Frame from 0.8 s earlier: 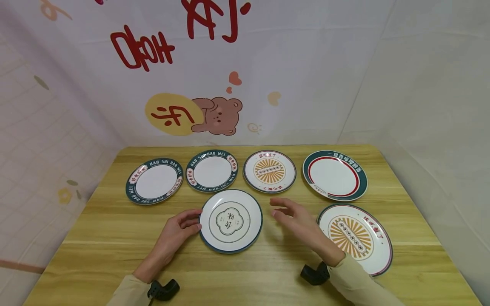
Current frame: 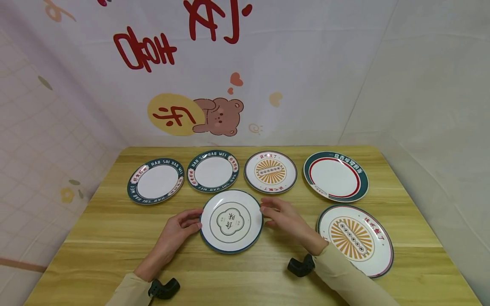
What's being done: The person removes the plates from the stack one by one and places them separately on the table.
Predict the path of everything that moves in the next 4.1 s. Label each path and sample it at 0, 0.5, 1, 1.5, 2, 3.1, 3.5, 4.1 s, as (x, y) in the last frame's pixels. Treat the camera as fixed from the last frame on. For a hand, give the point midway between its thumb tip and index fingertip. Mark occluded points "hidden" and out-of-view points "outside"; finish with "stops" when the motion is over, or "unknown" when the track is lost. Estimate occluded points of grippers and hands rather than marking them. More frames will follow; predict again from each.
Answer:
white blue-rimmed plate with flower emblem: (231, 221) (231, 222) (231, 223) (238, 223) (245, 227) (264, 229) (270, 229) (274, 229)
left hand: (201, 218) (201, 217) (201, 218) (206, 216) (210, 218) (230, 220) (230, 221) (225, 219)
right hand: (261, 205) (260, 209) (259, 211) (266, 210) (273, 211) (293, 213) (297, 214) (300, 212)

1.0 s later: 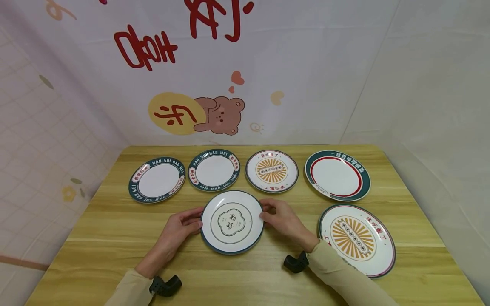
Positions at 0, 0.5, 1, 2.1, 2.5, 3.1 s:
white blue-rimmed plate with flower emblem: (232, 222) (239, 223) (246, 226) (266, 229) (271, 228) (275, 228)
left hand: (202, 217) (207, 215) (211, 217) (231, 219) (231, 220) (226, 218)
right hand: (260, 210) (267, 209) (274, 211) (294, 213) (299, 213) (302, 212)

